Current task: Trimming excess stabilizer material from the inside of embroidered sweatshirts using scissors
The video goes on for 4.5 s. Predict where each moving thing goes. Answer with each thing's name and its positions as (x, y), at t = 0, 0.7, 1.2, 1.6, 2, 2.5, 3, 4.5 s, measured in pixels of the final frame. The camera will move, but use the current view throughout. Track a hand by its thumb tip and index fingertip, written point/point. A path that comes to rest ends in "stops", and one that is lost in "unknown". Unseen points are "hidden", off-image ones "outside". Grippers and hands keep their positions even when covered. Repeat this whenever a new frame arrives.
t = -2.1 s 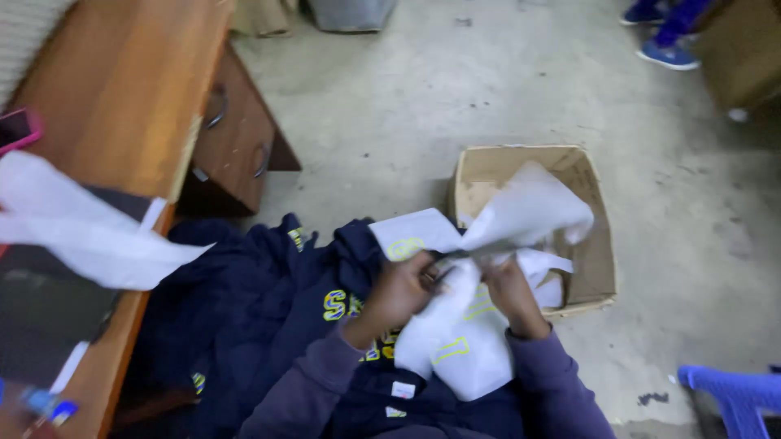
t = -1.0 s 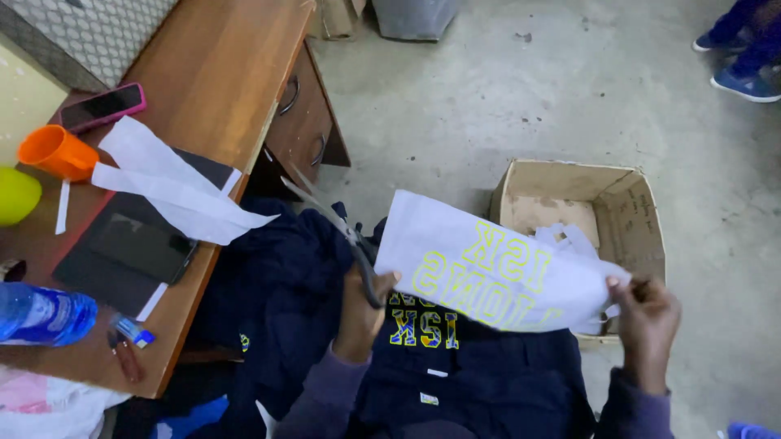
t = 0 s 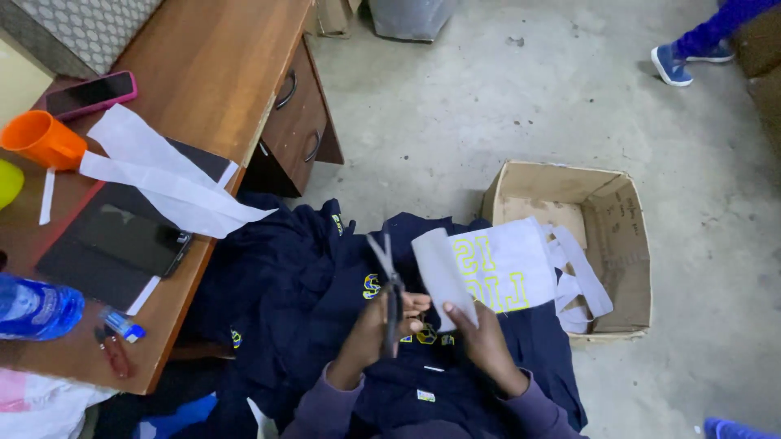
black-handled scissors: (392, 288) (428, 333) (429, 328) (418, 311) (421, 321) (431, 317) (444, 307) (404, 259)
navy embroidered sweatshirt with white backing: (470, 271) (460, 254) (453, 259) (448, 258) (459, 258) (457, 259) (459, 255) (472, 262)
white stabilizer offcut: hidden hidden hidden (495, 303) (466, 316) (459, 330) (463, 329) (553, 266)
left hand: (421, 325)/(415, 307) (406, 382)/(399, 365) (413, 367)/(404, 355) (381, 334)/(383, 329) (380, 351)/(385, 343) (396, 341)/(395, 335) (417, 330)/(421, 319) (426, 297)/(419, 292)
right hand: (447, 305)/(451, 316) (494, 285)/(500, 263) (468, 308)/(469, 292) (476, 337)/(478, 305) (467, 322)/(464, 307) (460, 340)/(456, 328) (464, 339)/(463, 328) (549, 276)/(548, 268)

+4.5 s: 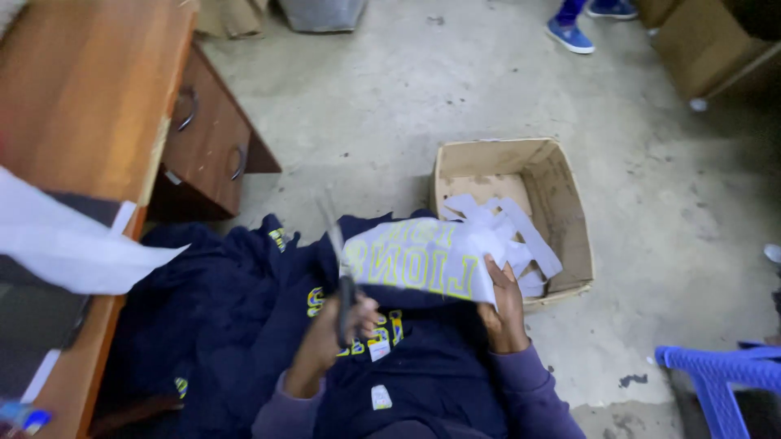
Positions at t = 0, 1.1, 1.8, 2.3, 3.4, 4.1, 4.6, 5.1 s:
black-handled scissors: (343, 271) (259, 254) (303, 232) (305, 236) (379, 321) (388, 308) (362, 300) (385, 305)
navy embroidered sweatshirt with white backing: (412, 259) (345, 273) (369, 266) (372, 256) (351, 257) (358, 259) (342, 260) (343, 257)
white stabilizer offcut: hidden hidden hidden hidden (422, 249) (430, 267) (407, 267) (410, 295)
left hand: (372, 305)/(366, 301) (308, 273)/(309, 277) (335, 283)/(333, 267) (341, 255)/(319, 252) (375, 368)/(369, 367) (391, 343)/(383, 335) (358, 328)/(342, 328) (369, 344)/(365, 335)
right hand: (488, 257)/(487, 248) (413, 276)/(425, 287) (434, 309)/(420, 301) (442, 271)/(433, 264) (410, 296)/(400, 278) (414, 307)/(424, 341) (420, 323)/(414, 282) (408, 294)/(405, 295)

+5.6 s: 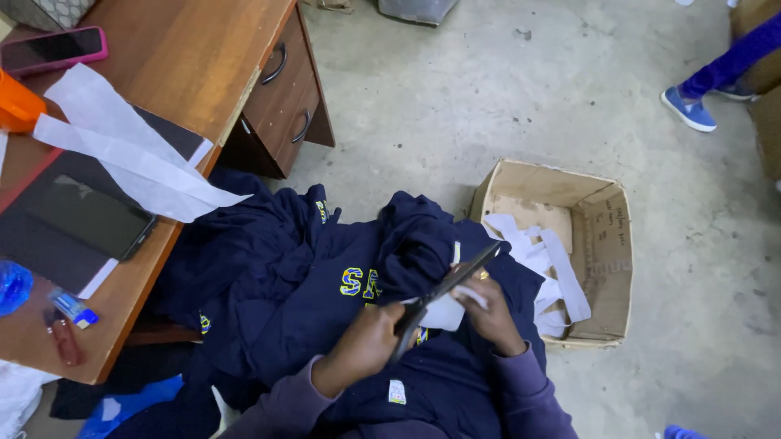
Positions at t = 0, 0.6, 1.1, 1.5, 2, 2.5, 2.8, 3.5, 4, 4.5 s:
black-handled scissors: (432, 296) (415, 238) (407, 244) (395, 234) (172, 409) (349, 306) (429, 308) (432, 306) (392, 262) (476, 347)
navy embroidered sweatshirt with white backing: (430, 250) (455, 242) (455, 237) (431, 237) (220, 395) (198, 432) stops
navy embroidered sweatshirt with white backing: (366, 293) (366, 293) (366, 293) (366, 293) (366, 293) (395, 318) (411, 313) (425, 313) (430, 310) (443, 308)
white stabilizer offcut: (447, 310) (496, 255) (554, 252) (525, 251) hidden hidden hidden hidden hidden hidden
left hand: (418, 329)/(407, 325) (432, 262)/(424, 252) (423, 278)/(418, 265) (416, 264)/(384, 243) outside/(153, 398) (351, 350)/(342, 324) (424, 341)/(427, 323) (441, 351)/(436, 335) (422, 310)/(412, 302) (479, 384)/(472, 368)
right hand: (449, 293)/(446, 287) (497, 228)/(496, 224) (540, 246)/(563, 261) (427, 233)/(422, 229) (430, 323)/(423, 326) (399, 366)/(411, 364) (456, 328)/(466, 329) (445, 398)/(438, 353) (427, 364)/(418, 343) (448, 323)/(454, 331)

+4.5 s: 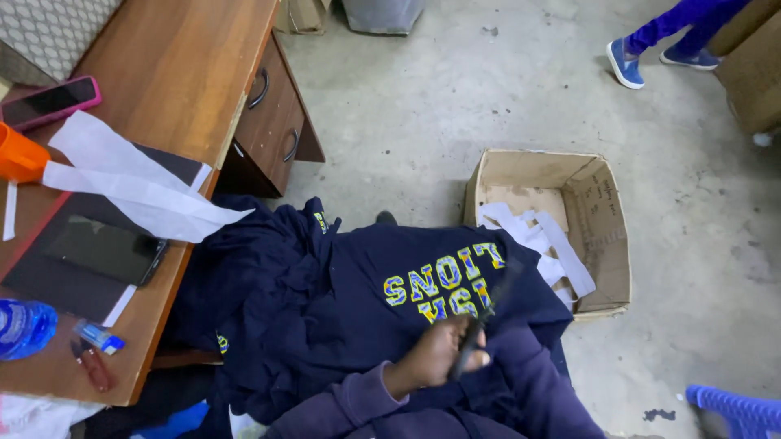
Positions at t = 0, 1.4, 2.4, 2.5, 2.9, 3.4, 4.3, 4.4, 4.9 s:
black-handled scissors: (481, 324) (354, 209) (417, 252) (404, 254) (298, 239) (373, 269) (372, 258) (359, 253) (363, 260)
navy embroidered sweatshirt with white backing: (445, 293) (453, 261) (461, 262) (466, 260) (448, 274) (449, 280) (429, 295) stops
left hand: (489, 359)/(480, 345) (362, 238)/(349, 236) (414, 285)/(399, 275) (417, 279)/(410, 263) (343, 264)/(340, 261) (406, 301)/(412, 283) (384, 292)/(376, 283) (390, 286)/(381, 278) (399, 284)/(394, 275)
right hand: (453, 308)/(460, 316) (496, 264)/(500, 256) (582, 260)/(579, 238) (603, 259)/(589, 245) (542, 313)/(537, 294) (452, 348)/(460, 320) (410, 303)/(400, 280) (419, 300)/(406, 278) (430, 292)/(412, 275)

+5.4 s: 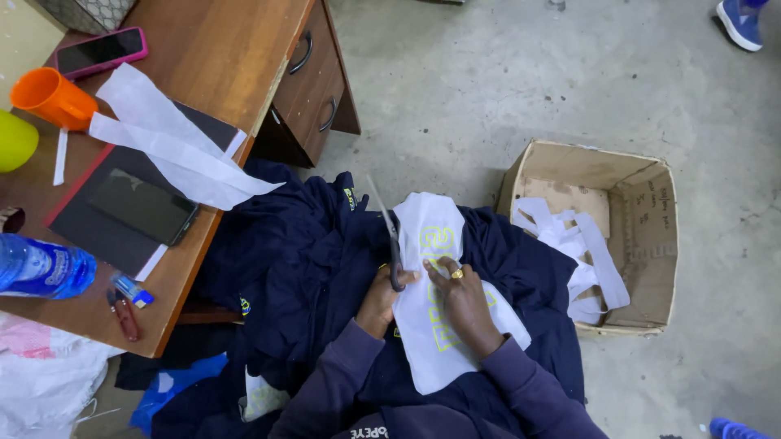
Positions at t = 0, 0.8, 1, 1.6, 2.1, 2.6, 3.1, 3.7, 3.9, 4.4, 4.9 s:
black-handled scissors: (393, 239) (133, 113) (66, 70) (390, 182) (380, 201) (356, 266) (332, 237) (380, 280) (409, 326) (421, 315) (430, 300)
navy embroidered sweatshirt with white backing: (458, 283) (461, 267) (457, 269) (464, 284) (471, 258) (445, 254) (451, 231) (448, 232) (440, 235) (440, 241) (442, 242)
long wide white stabilizer strip: (412, 299) (201, 142) (138, 113) (164, 135) stops
left hand: (427, 275)/(423, 272) (190, 127)/(174, 125) (100, 120)/(72, 114) (408, 207)/(395, 199) (404, 223)/(393, 210) (394, 298)/(379, 281) (378, 264)/(370, 255) (405, 311)/(398, 329) (396, 377)/(389, 385) (407, 358)/(405, 346) (414, 340)/(409, 338)
right hand: (441, 287)/(425, 268) (439, 287)/(421, 266) (435, 292)/(418, 269) (489, 318)/(514, 318) (595, 283)/(583, 276) (501, 222)/(508, 221) (410, 304)/(406, 259) (477, 256)/(471, 245) (484, 261)/(477, 252) (479, 286)/(471, 265) (456, 301)/(451, 275)

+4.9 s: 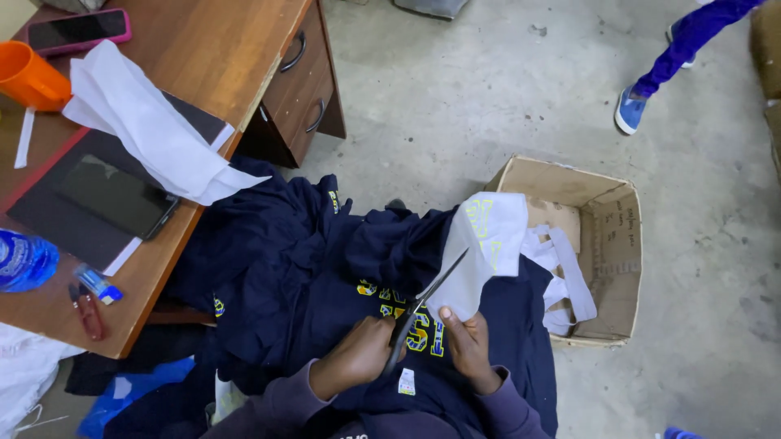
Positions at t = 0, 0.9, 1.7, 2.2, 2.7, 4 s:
black-handled scissors: (417, 307) (415, 323) (424, 272) (373, 191) (396, 190) (408, 251)
navy embroidered sweatshirt with white backing: (433, 250) (439, 250) (444, 248) (441, 245) (460, 241) (470, 264)
white stabilizer offcut: hidden (450, 299) (465, 298) (590, 255) (575, 258) (575, 258)
left hand: (401, 347)/(395, 345) (409, 359)/(401, 366) (421, 295)/(409, 299) (391, 213)/(375, 201) (434, 217)/(425, 214) (435, 300)/(435, 282)
right hand: (445, 309)/(440, 283) (450, 304)/(447, 300) (450, 312)/(459, 281) (553, 267)/(567, 257) (513, 286)/(498, 276) (448, 295)/(449, 292)

